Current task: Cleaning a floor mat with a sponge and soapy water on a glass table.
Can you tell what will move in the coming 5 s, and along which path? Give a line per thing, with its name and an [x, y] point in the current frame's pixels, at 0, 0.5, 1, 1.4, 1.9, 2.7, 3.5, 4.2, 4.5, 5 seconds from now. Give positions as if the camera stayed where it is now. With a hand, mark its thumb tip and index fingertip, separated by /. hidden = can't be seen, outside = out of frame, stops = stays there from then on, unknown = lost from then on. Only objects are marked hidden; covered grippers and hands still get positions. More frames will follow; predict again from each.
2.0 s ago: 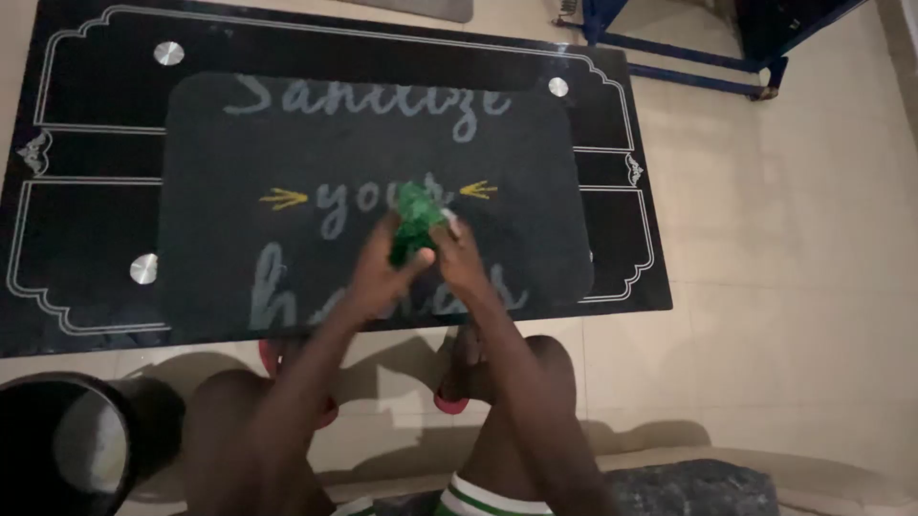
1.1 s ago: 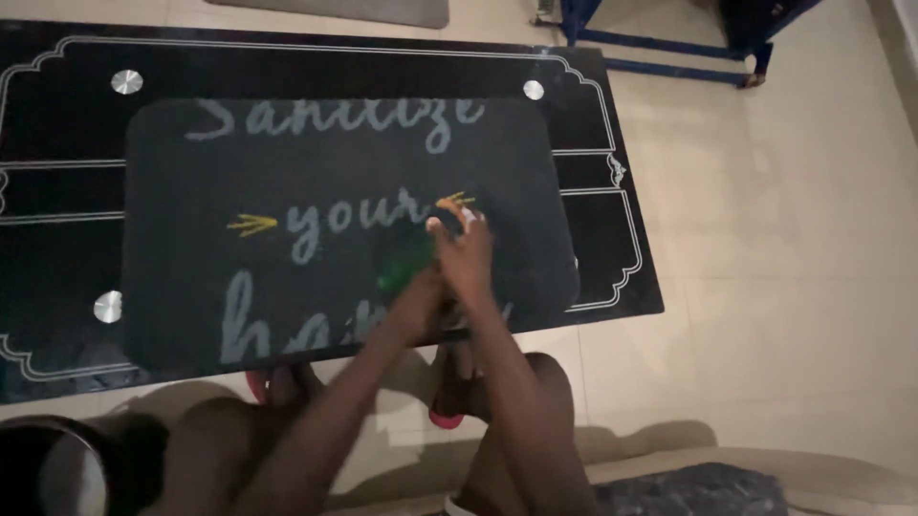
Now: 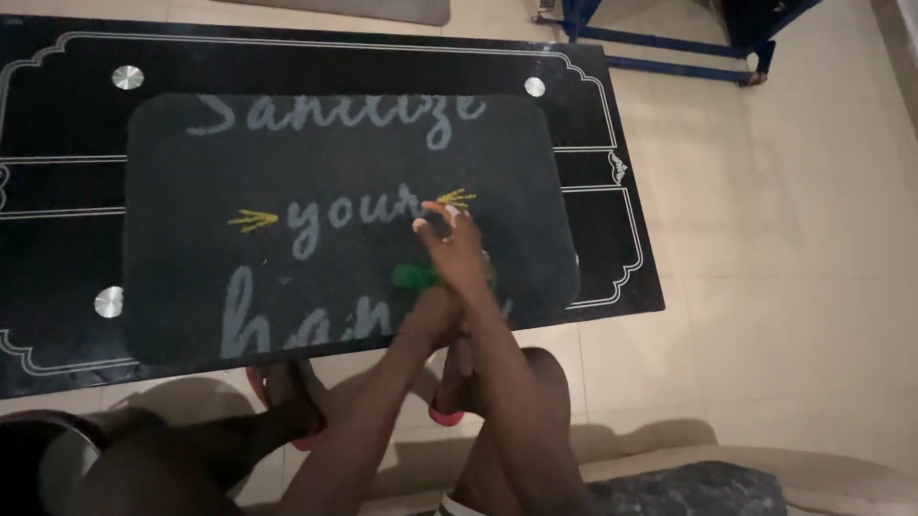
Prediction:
green mesh sponge: [430, 275] [130, 282] [309, 291] [155, 279] [354, 278] [162, 290] [360, 270] [374, 229] [554, 224] [389, 239]
left hand: [460, 325]/[464, 283] [118, 305]/[105, 297] [354, 311]/[354, 301] [158, 303]/[154, 302] [387, 300]/[388, 299] [203, 305]/[192, 298] [301, 257]/[308, 253] [348, 284]/[324, 215] [355, 280]/[324, 219] [336, 290]/[328, 216]
right hand: [415, 220]/[425, 204] [417, 221]/[425, 206] [401, 228]/[409, 209] [403, 230]/[411, 211] [470, 218]/[449, 218] [382, 238]/[387, 225] [383, 250]/[385, 228] [377, 261]/[375, 243] [559, 234]/[559, 226] [361, 271]/[381, 248]

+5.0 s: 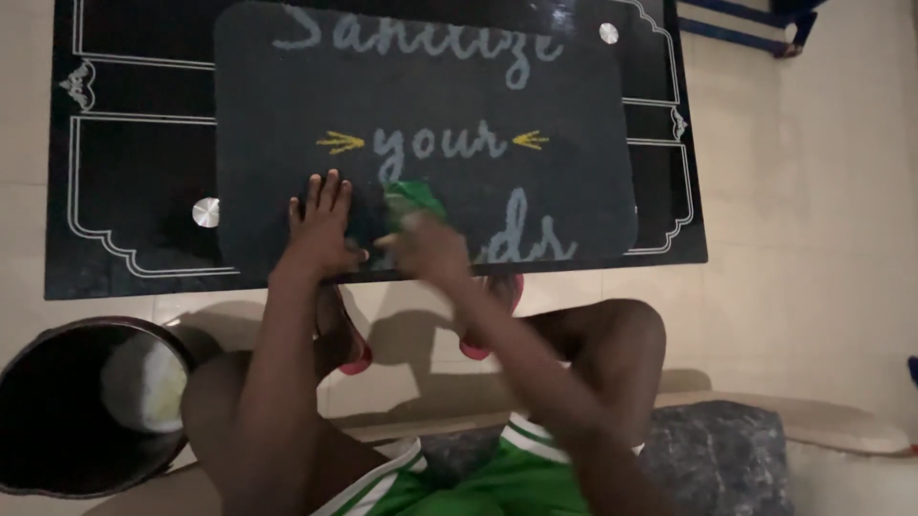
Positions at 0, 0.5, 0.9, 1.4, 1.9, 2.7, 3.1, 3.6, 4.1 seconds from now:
green mesh sponge: [413, 205] [526, 218] [418, 227] [496, 219] [431, 220] [494, 247] [498, 244] [505, 227] [392, 225]
left hand: [360, 260]/[347, 181] [357, 263]/[342, 190] [372, 247]/[366, 191] [384, 214]/[370, 254] [359, 188]/[353, 244] [384, 210]/[373, 246] [389, 226]/[368, 197] [381, 245]/[360, 173] [330, 240]/[307, 157]
right hand: [386, 239]/[404, 215] [498, 219]/[490, 213] [442, 217]/[456, 235] [508, 193]/[521, 202] [430, 226]/[452, 240] [485, 189]/[496, 232] [499, 194]/[503, 233] [491, 206]/[498, 176] [363, 231]/[350, 218]

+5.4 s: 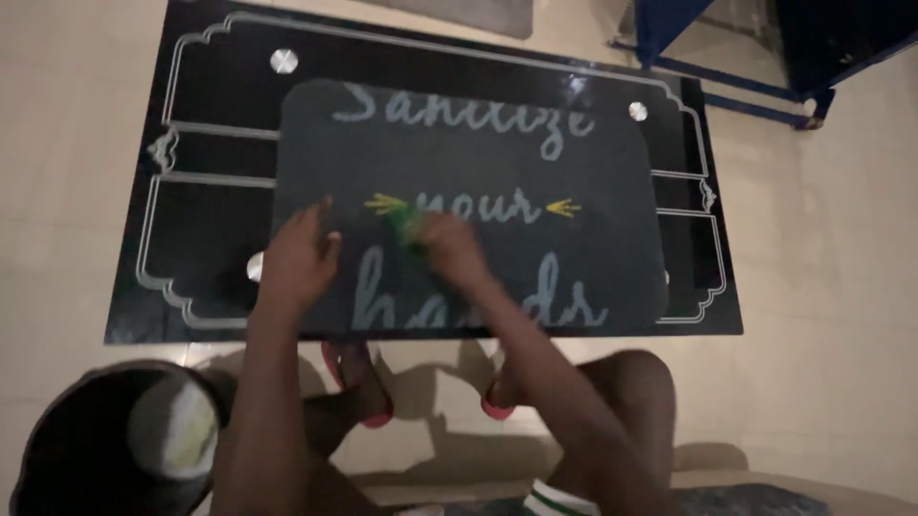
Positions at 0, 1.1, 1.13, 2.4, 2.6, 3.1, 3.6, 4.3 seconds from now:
green mesh sponge: [409, 228] [183, 307] [182, 308] [228, 331] [163, 328] [152, 291] [191, 280] [123, 304]
left hand: [338, 241]/[325, 199] [69, 284]/[68, 278] [58, 286]/[59, 279] [42, 229]/[86, 223] [29, 243]/[58, 249] [55, 291]/[93, 297] [129, 282]/[136, 279] [92, 281]/[127, 311]
right hand: [430, 244]/[425, 242] [176, 295]/[163, 276] [174, 297]/[156, 283] [228, 315]/[219, 322] [152, 296]/[152, 307] [196, 264]/[213, 272] [209, 267]/[235, 260] [113, 317]/[152, 282]

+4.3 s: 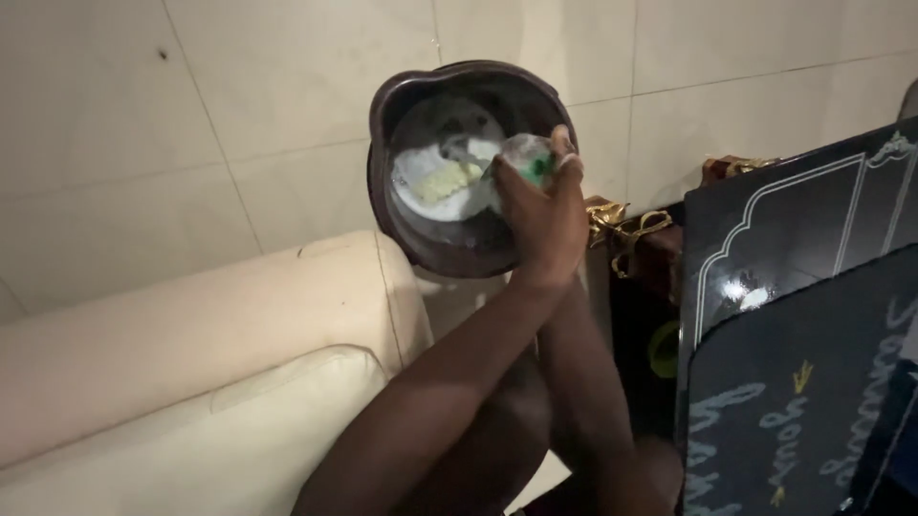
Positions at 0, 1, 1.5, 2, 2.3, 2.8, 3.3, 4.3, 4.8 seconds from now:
green mesh sponge: [531, 163] [511, 166] [515, 147] [549, 164] [580, 221] [639, 332] [701, 446] [702, 413] [688, 328]
left hand: [581, 160]/[509, 149] [562, 157]/[485, 153] [572, 170]/[476, 167] [601, 177]/[498, 168] [617, 186]/[511, 164] [609, 299]/[608, 276] [691, 423]/[693, 412] [736, 417]/[739, 401] [849, 422]/[858, 377]
right hand: [515, 165]/[557, 170] [484, 176]/[539, 167] [568, 171]/[510, 150] [596, 177]/[509, 156] [594, 199]/[501, 161] [646, 345]/[680, 293] [706, 473]/[751, 441] [674, 401]/[718, 383] [696, 342]/[707, 327]

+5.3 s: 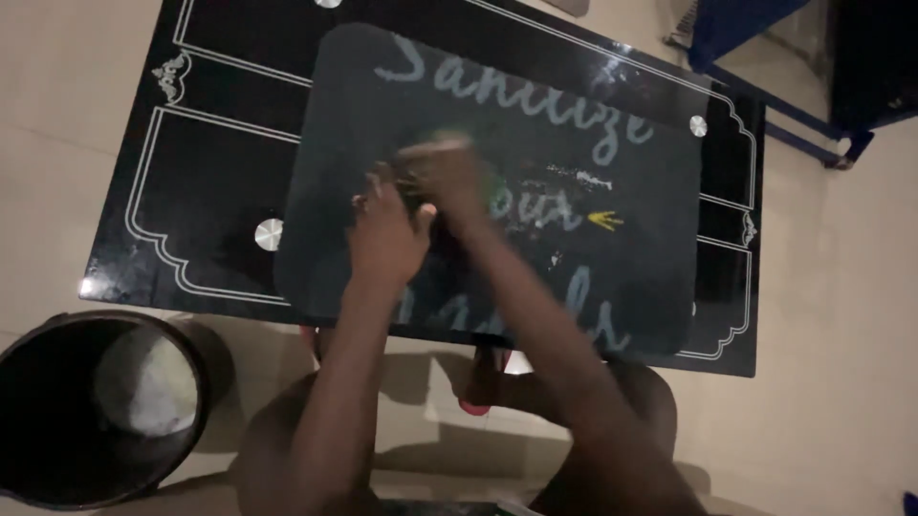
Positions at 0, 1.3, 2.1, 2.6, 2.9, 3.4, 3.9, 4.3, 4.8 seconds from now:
green mesh sponge: [466, 186] [400, 144] [361, 233] [388, 258] [350, 241] [348, 232] [125, 120] [384, 261] [205, 209]
left hand: [434, 204]/[379, 166] [435, 244]/[374, 165] [321, 231]/[317, 200] [417, 318]/[432, 285] [321, 283]/[326, 260] [373, 300]/[401, 270] [95, 189]/[93, 181] [411, 321]/[419, 304] [175, 265]/[174, 231]
right hand: [413, 167]/[408, 155] [415, 177]/[414, 166] [413, 218]/[411, 211] [419, 202]/[428, 182] [429, 201]/[439, 187] [435, 211]/[452, 189] [465, 200]/[485, 181] [446, 201]/[465, 180] [453, 202]/[474, 183]

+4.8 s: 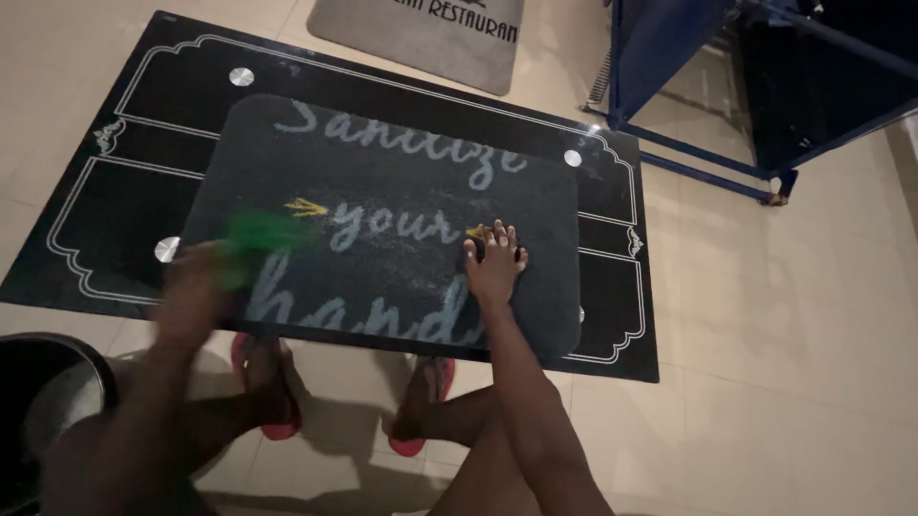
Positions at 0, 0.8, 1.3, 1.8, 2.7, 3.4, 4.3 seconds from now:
green mesh sponge: [264, 239] [222, 229] [378, 250] [248, 241] [302, 246] [424, 298] [420, 315]
left hand: [236, 282]/[239, 255] [238, 276]/[239, 255] [388, 283]/[396, 258] [279, 276]/[282, 247] [296, 258]/[298, 257] [390, 303]/[377, 261] [401, 300]/[402, 296]
right hand: [467, 241]/[487, 226] [465, 237]/[482, 216] [453, 240]/[472, 221] [452, 246]/[472, 230] [449, 246]/[470, 232] [452, 269]/[436, 266] [438, 281]/[426, 265]

